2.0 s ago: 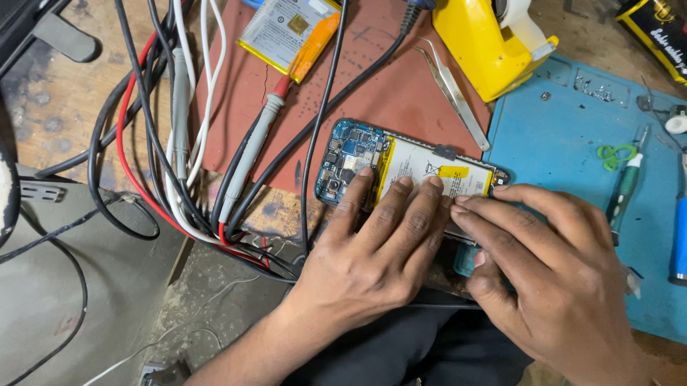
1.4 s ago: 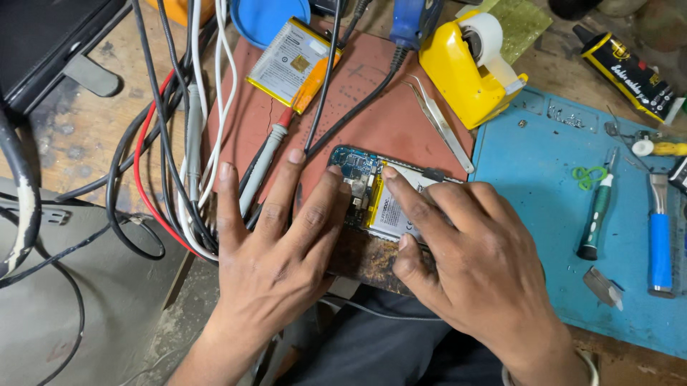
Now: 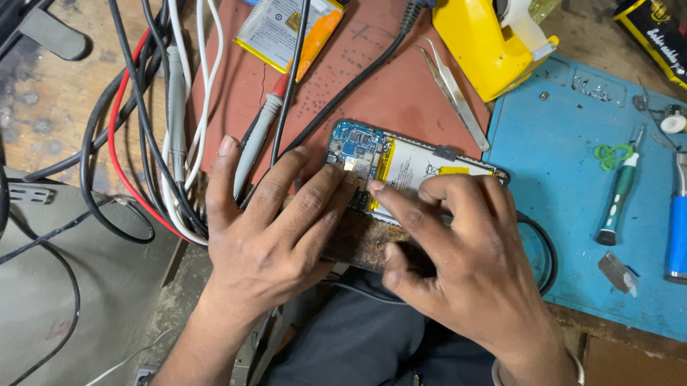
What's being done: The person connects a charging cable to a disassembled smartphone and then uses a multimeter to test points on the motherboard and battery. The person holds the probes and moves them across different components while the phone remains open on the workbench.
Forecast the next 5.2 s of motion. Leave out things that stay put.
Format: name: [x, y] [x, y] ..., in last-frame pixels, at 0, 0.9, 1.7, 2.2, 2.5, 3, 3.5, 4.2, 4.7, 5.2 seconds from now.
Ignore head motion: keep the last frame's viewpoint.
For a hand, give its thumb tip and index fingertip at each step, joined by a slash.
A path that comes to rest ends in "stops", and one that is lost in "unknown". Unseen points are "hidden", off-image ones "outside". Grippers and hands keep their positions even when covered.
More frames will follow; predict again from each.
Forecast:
black charging cable: [552, 263] [552, 263] [552, 263] [466, 308] [469, 308] [464, 309] [471, 313] stops
left hand: [335, 222]/[350, 176] [341, 224]/[349, 174] [331, 204]/[347, 177] [323, 256]/[349, 180] [326, 245]/[348, 181] [325, 236]/[351, 179] [333, 257]/[355, 184] [332, 247]/[356, 177] [328, 220]/[358, 179] [327, 222]/[357, 180]
right hand: [387, 258]/[378, 188] [356, 241]/[383, 150] [402, 241]/[417, 176] [529, 230]/[535, 209] [548, 230]/[556, 209] [544, 238]/[557, 219] [534, 242]/[547, 219] [524, 235]/[538, 212] [527, 236]/[535, 210] [527, 237]/[532, 216]

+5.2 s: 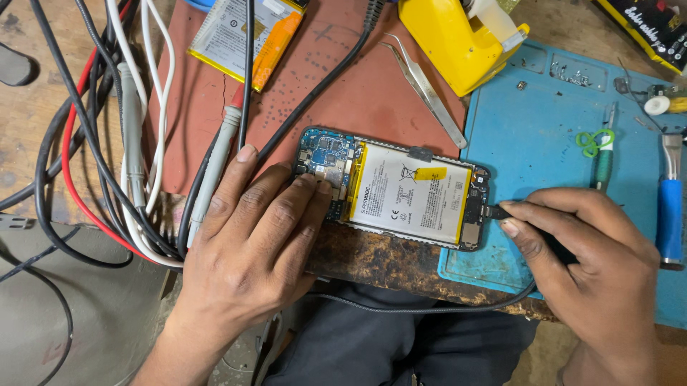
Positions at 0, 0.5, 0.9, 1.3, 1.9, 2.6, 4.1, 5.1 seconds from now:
left hand: [298, 231]/[323, 185] [298, 257]/[318, 184] [294, 249]/[319, 184] [300, 248]/[320, 185] [299, 250]/[320, 184] [299, 253]/[321, 183] [297, 254]/[318, 188] [298, 261]/[328, 184]
right hand: [510, 227]/[514, 205] [498, 226]/[513, 197] [496, 228]/[513, 202] [497, 228]/[511, 201] [496, 230]/[512, 205] stops

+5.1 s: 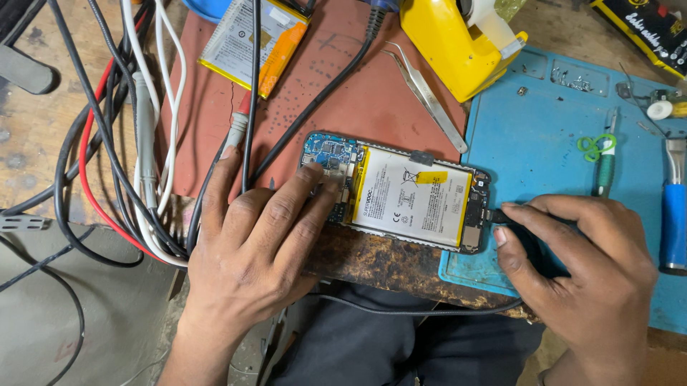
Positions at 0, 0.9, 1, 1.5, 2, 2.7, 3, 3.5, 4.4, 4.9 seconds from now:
left hand: [305, 258]/[333, 183] [305, 260]/[336, 187] [302, 263]/[337, 187] [310, 250]/[343, 181] [328, 238]/[346, 185] [326, 242]/[344, 188] [328, 241]/[343, 188] [326, 240]/[343, 187] [310, 253]/[326, 169] [313, 249]/[328, 171]

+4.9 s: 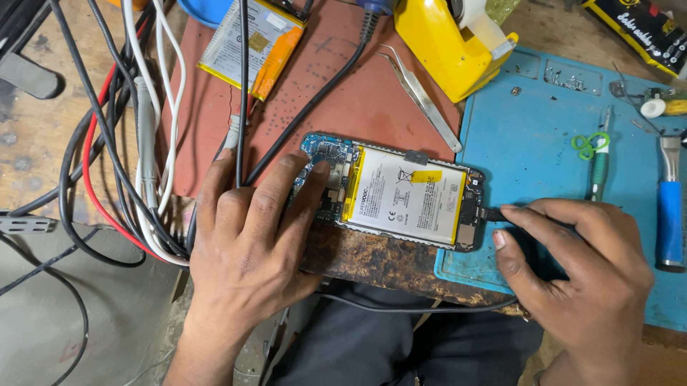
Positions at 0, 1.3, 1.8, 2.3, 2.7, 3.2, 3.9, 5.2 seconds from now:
left hand: [311, 247]/[323, 168] [310, 261]/[326, 171] [307, 261]/[328, 165] [304, 265]/[326, 168] [305, 259]/[326, 169] [308, 260]/[325, 170] [313, 248]/[326, 170] [312, 263]/[338, 185]

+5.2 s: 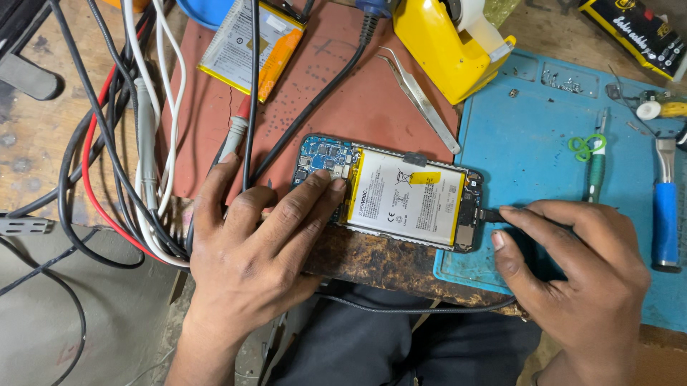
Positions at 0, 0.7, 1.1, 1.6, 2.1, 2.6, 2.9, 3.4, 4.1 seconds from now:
left hand: [312, 262]/[339, 185] [304, 258]/[318, 189] [307, 250]/[319, 190] [305, 270]/[316, 185] [302, 264]/[318, 172] [309, 256]/[322, 157] [314, 253]/[321, 163] [307, 269]/[321, 162] [315, 264]/[344, 177]

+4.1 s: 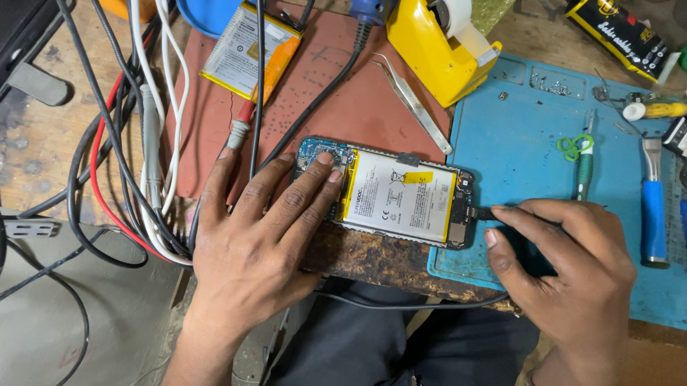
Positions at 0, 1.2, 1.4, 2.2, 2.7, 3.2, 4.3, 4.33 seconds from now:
black charging cable: [445, 306] [445, 307] [445, 306] [446, 309] [460, 309] [440, 298] stops
blue-handled metal brush tool: [653, 202] [653, 202] [653, 202] [653, 202] [653, 202] [628, 186] [386, 163] [383, 164]
left hand: [311, 260]/[338, 175] [315, 262]/[338, 175] [313, 264]/[337, 175] [311, 266]/[336, 177] [421, 305]/[459, 235] [450, 290]/[442, 223] [427, 266]/[440, 210] [426, 267]/[437, 212]
right hand: [489, 233]/[503, 210] [487, 234]/[503, 211] [488, 233]/[503, 210] [489, 235]/[504, 211] [494, 227]/[505, 210] [576, 230]/[586, 218] [353, 178]/[347, 146] [350, 179]/[345, 146]

